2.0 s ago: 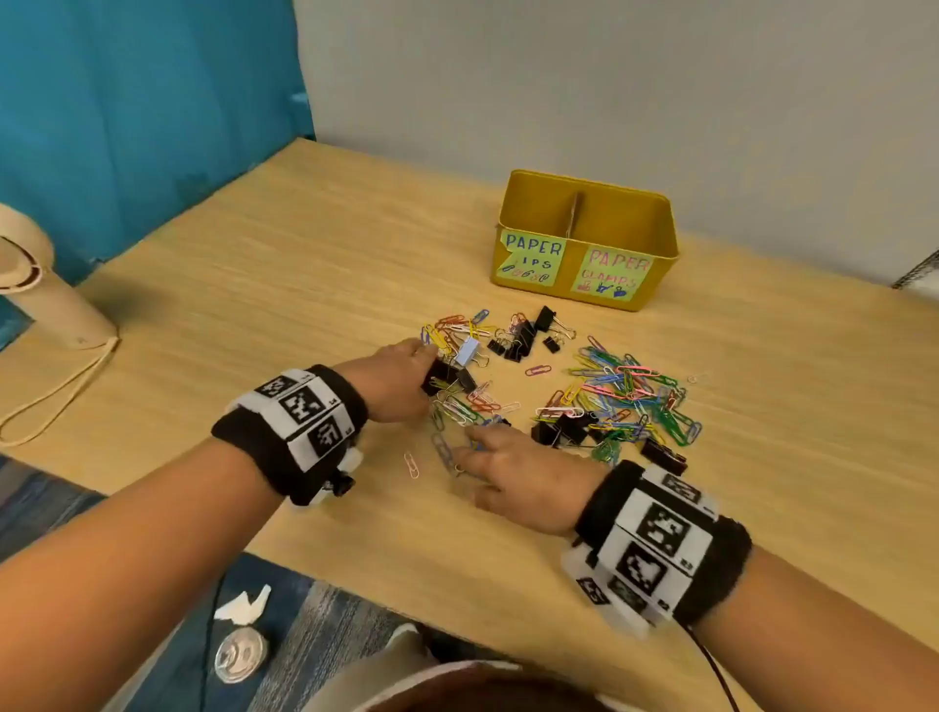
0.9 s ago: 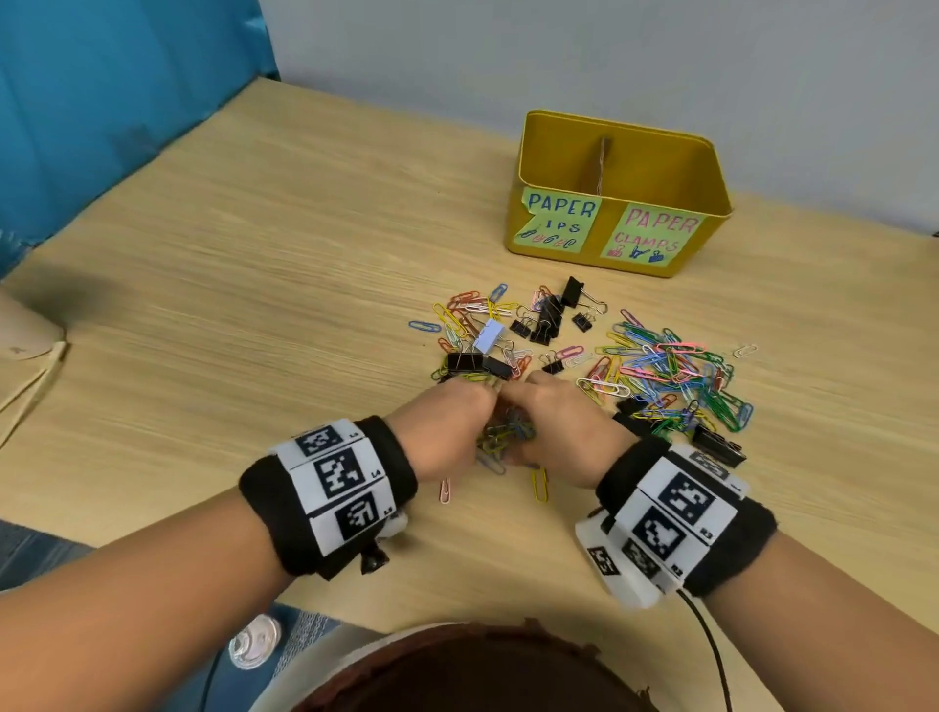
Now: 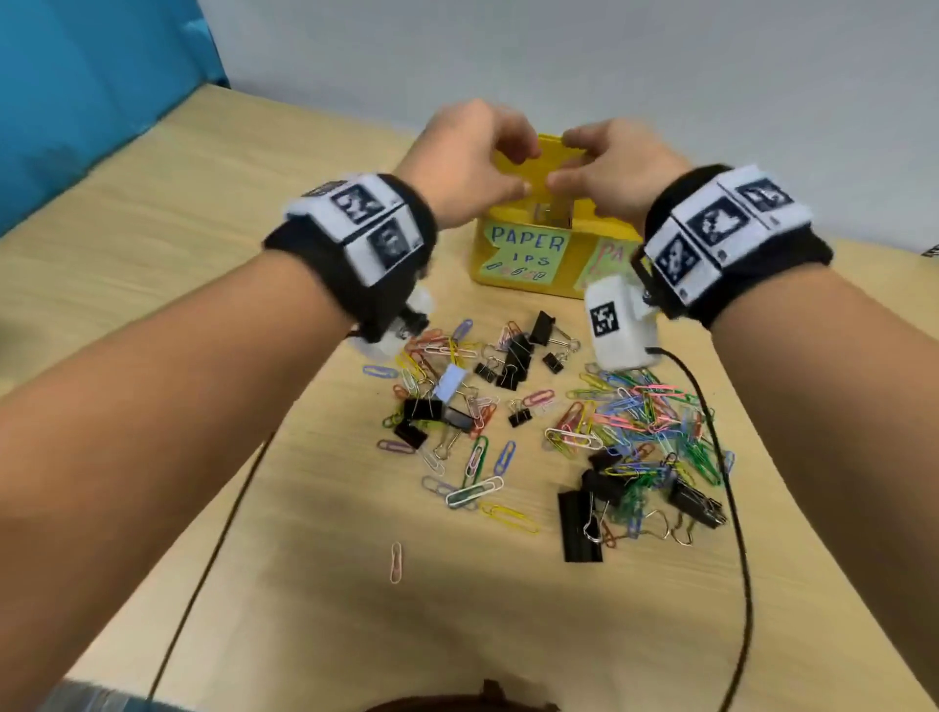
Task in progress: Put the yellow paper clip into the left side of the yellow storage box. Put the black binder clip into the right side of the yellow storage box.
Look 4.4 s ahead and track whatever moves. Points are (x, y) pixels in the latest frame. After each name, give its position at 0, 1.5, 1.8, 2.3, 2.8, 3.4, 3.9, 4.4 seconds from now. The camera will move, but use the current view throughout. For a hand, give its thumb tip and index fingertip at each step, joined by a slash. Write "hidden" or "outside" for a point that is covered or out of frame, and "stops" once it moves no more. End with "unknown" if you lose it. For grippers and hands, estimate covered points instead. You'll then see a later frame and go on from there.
light blue binder clip: (449, 382) (449, 382) (449, 382) (449, 382) (449, 382) (449, 382) (449, 382) (451, 446)
small black binder clip: (423, 410) (423, 410) (423, 410) (423, 410) (423, 410) (423, 410) (358, 413) (341, 361)
bunch of yellow and colored paper clips: (437, 351) (437, 351) (413, 388) (478, 417) (506, 314) hidden hidden hidden
left hand: (525, 183)/(532, 157) (366, 400)/(366, 407) (393, 433)/(409, 352) (453, 453)/(471, 384) (451, 355)/(464, 351) (449, 351)/(448, 327) (362, 409)/(375, 396) (414, 447)/(436, 407)
right hand: (544, 183)/(556, 149) (460, 357)/(410, 336) (439, 414)/(433, 343) (490, 442)/(488, 381) (518, 340)/(518, 330) (555, 287)/(562, 291) (506, 353)/(488, 366) (441, 472)/(443, 436)

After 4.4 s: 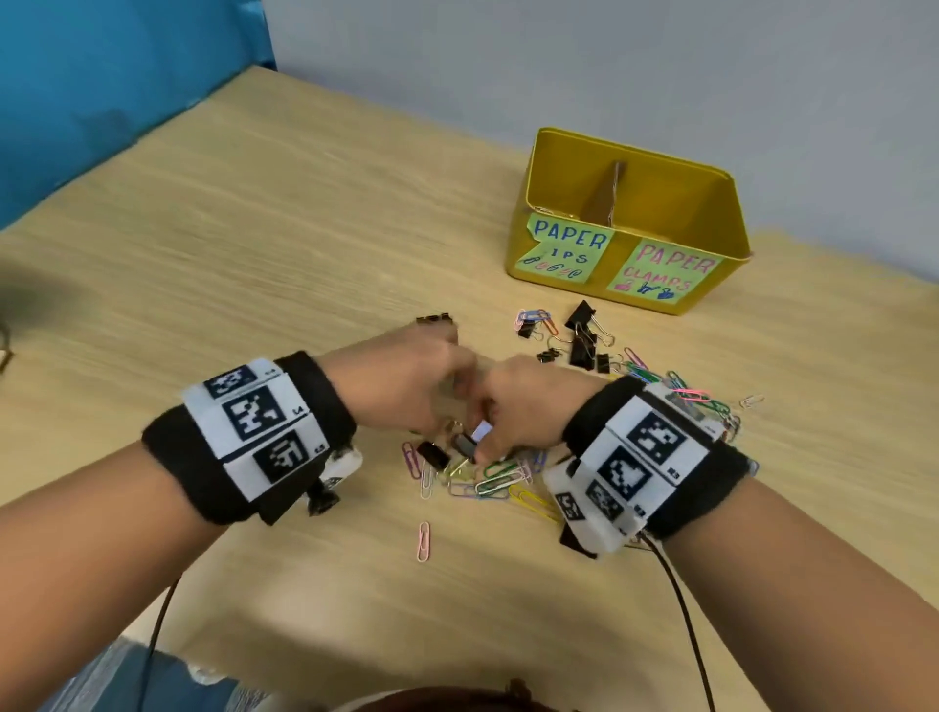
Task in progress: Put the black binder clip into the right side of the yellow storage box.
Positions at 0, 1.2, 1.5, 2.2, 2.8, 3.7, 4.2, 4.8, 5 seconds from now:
light blue binder clip: (478, 433) (487, 308) (487, 308) (487, 308) (487, 308) (523, 289) (491, 276) stops
left hand: (445, 429)/(468, 392) (411, 436)/(455, 375) (384, 428)/(415, 374) (451, 375)/(453, 304) (415, 328)/(436, 265) (485, 358)/(529, 308) (522, 342)/(516, 343) (522, 410)/(548, 379) (497, 384)/(507, 342)
right hand: (471, 456)/(471, 422) (493, 364)/(445, 338) (474, 377)/(440, 363) (494, 354)/(455, 336) (508, 339)/(471, 336) (585, 333)/(542, 320) (546, 376)/(539, 359) (582, 328)/(521, 306) (585, 346)/(524, 328)

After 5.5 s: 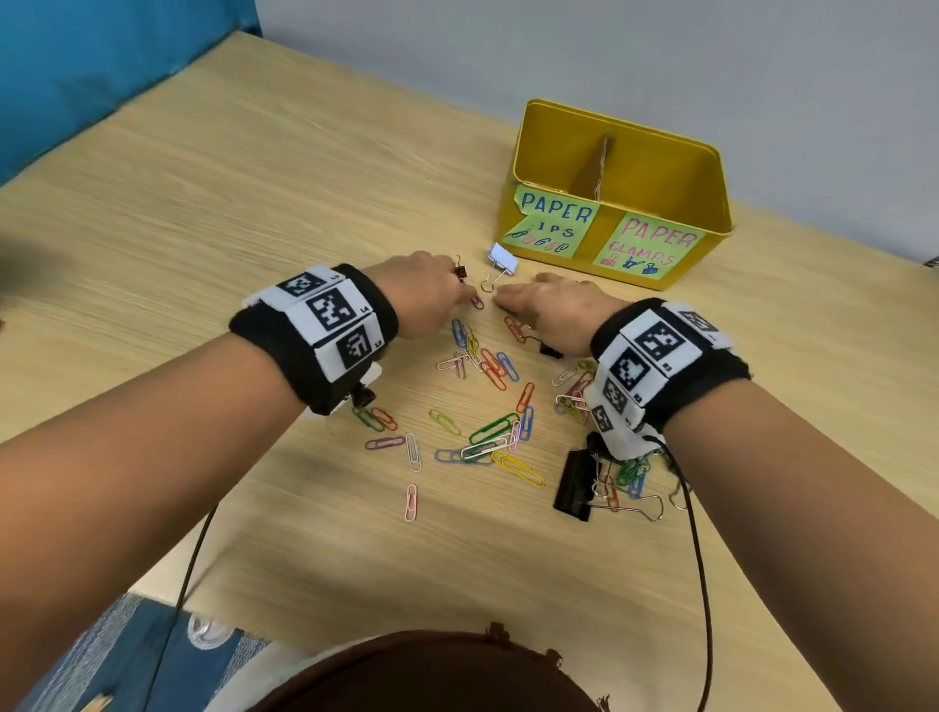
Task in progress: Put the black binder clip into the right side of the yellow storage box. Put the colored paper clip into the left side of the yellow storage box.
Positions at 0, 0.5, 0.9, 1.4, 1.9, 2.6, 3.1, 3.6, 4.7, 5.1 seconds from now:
black binder clip: (573, 287) (573, 287) (573, 287) (578, 291) (566, 292) (546, 294) stops
left hand: (441, 301)/(475, 290) (428, 298)/(450, 285) (458, 309)/(489, 281) (488, 357)/(508, 373) (521, 335)/(584, 323) (513, 323)/(553, 326) (451, 350)/(461, 326) (434, 421)/(476, 379) (463, 466)/(513, 353) (465, 437)/(471, 377)
right hand: (541, 312)/(487, 298) (508, 329)/(468, 293) (528, 346)/(507, 322) (579, 322)/(550, 318) (590, 312)/(561, 286) (630, 291)/(586, 261) (578, 356)/(564, 351) (506, 405)/(476, 381) (602, 408)/(577, 357) (495, 448)/(482, 375)

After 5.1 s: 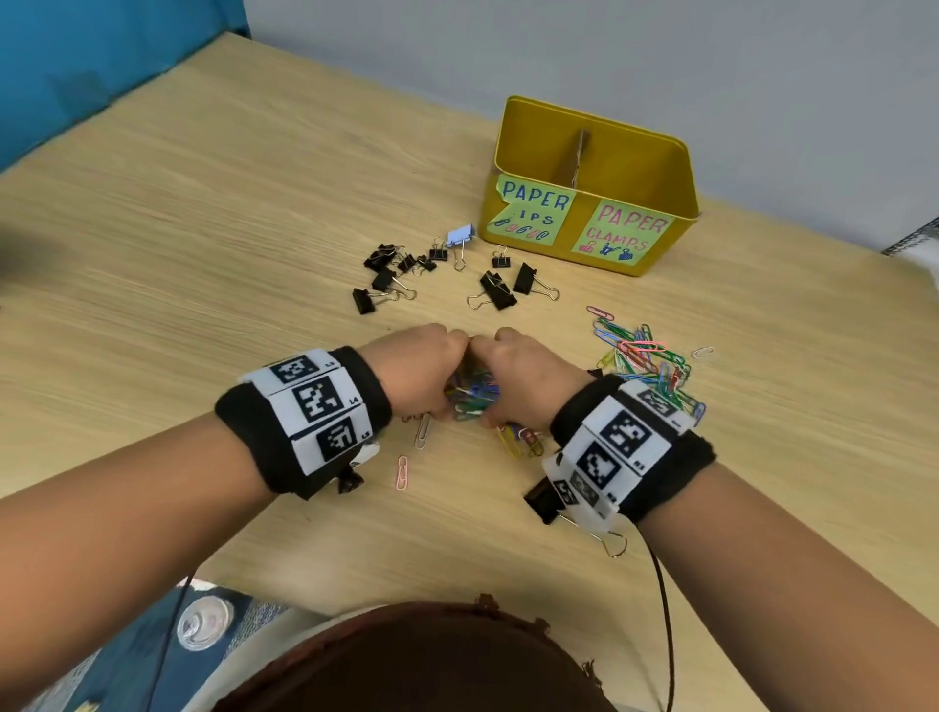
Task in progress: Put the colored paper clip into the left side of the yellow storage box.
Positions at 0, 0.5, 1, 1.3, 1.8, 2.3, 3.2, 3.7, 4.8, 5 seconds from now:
bunch of colored paper clips: (472, 391) (555, 280) hidden hidden hidden hidden hidden hidden hidden hidden
bunch of colored paper clips: hidden (491, 412) (491, 412) (491, 412) (491, 412) (465, 405) (480, 385) (574, 151) hidden hidden
small bunch of colored paper clips: hidden hidden hidden hidden hidden hidden hidden (470, 384) (483, 391) (494, 376)
left hand: (453, 412)/(459, 357) (469, 290)/(473, 288) (552, 156)/(540, 131) (474, 327)/(484, 310) (352, 467)/(414, 383) (459, 456)/(462, 367) (452, 375)/(461, 367) (521, 151)/(539, 141) (467, 411)/(496, 373) (479, 370)/(489, 373)
right hand: (483, 422)/(469, 355) (551, 310)/(531, 281) (558, 165)/(561, 114) (531, 304)/(501, 301) (556, 463)/(526, 386) (483, 432)/(473, 361) (493, 396)/(489, 388) (575, 120)/(590, 104) (579, 192)/(586, 192) (578, 206)/(582, 212)

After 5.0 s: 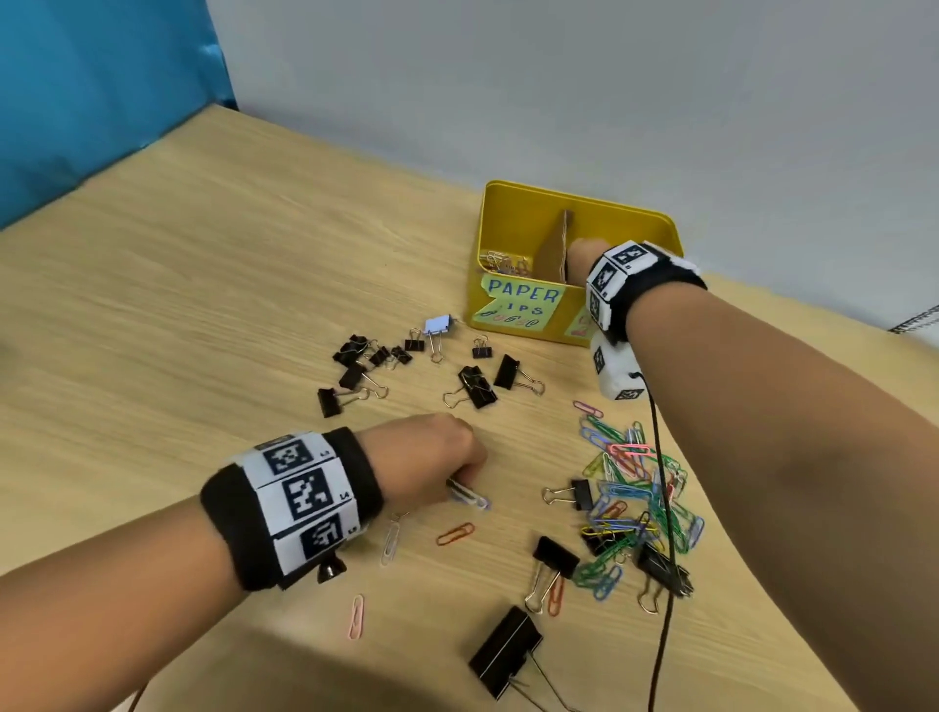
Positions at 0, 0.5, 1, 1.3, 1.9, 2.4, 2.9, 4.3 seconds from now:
small bunch of colored paper clips: (467, 495) (474, 499) (474, 499) (455, 494) (450, 508) (443, 481) (458, 478) hidden
large bunch of colored paper clips: (634, 484) (634, 484) (634, 484) (634, 484) (634, 484) (634, 484) (634, 484) (607, 497)
left hand: (452, 483)/(463, 485) (450, 469)/(468, 483) (465, 485)/(472, 483) (432, 464)/(445, 476) (540, 239)/(539, 228) (426, 522)/(434, 459) (422, 455)/(429, 461) (553, 455)/(591, 457)
right hand: (568, 281)/(572, 287) (561, 289)/(572, 285) (588, 327)/(585, 297) (577, 236)/(594, 239) (530, 328)/(529, 326) (453, 488)/(453, 459) (476, 477)/(465, 467) (619, 454)/(602, 424)

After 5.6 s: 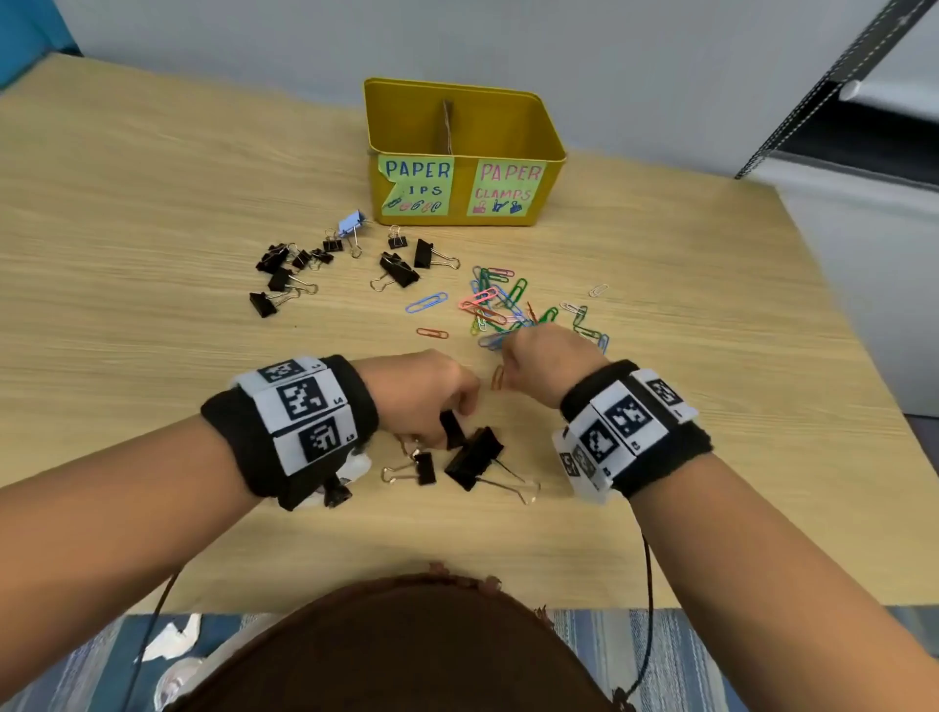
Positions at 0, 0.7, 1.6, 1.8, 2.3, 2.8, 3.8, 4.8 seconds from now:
black binder clip: (423, 254) (423, 254) (423, 254) (423, 254) (405, 246) (409, 273) stops
large bunch of colored paper clips: (514, 311) (522, 327) (526, 339) (531, 333) (515, 340) (516, 337) (460, 78) (432, 101)
left hand: (440, 440)/(468, 411) (268, 423)/(279, 409) (514, 315)/(524, 270) (522, 332)/(515, 282) (437, 318)/(446, 275) (501, 348)/(508, 307) (430, 76)/(436, 61) (423, 107)/(424, 84)
right hand: (501, 373)/(508, 366) (331, 440)/(309, 460) (565, 334)/(567, 305) (610, 316)/(602, 300) (579, 312)/(549, 316) (518, 372)/(519, 311) (485, 93)/(492, 74) (432, 108)/(433, 85)

